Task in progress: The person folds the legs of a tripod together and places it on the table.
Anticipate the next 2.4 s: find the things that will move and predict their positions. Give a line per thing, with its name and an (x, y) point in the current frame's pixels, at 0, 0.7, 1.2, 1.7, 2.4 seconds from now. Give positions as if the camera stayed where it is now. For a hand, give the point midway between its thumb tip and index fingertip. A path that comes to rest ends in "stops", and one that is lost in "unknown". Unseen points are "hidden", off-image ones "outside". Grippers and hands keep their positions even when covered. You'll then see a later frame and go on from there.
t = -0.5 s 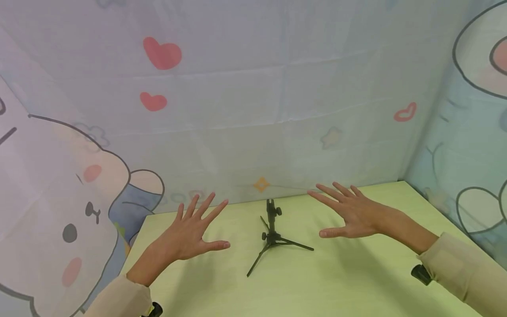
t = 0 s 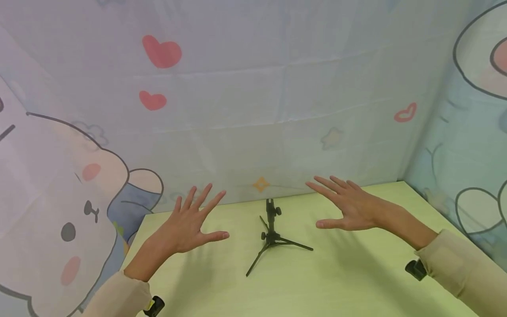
right hand: (308, 200) (303, 184) (297, 195) (288, 214) (285, 234)

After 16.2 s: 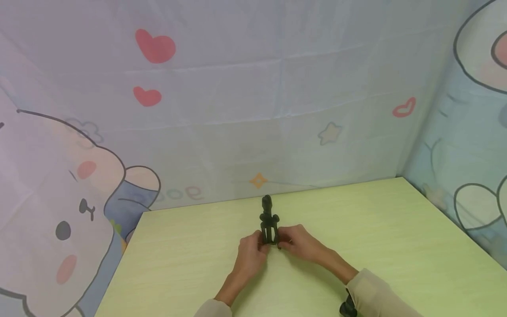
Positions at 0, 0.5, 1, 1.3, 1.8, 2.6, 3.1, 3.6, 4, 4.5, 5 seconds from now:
left hand: (265, 238) (265, 238) (265, 239) (265, 239) (265, 239) (266, 238) (270, 238) (268, 233) (270, 201) (270, 203) (256, 200)

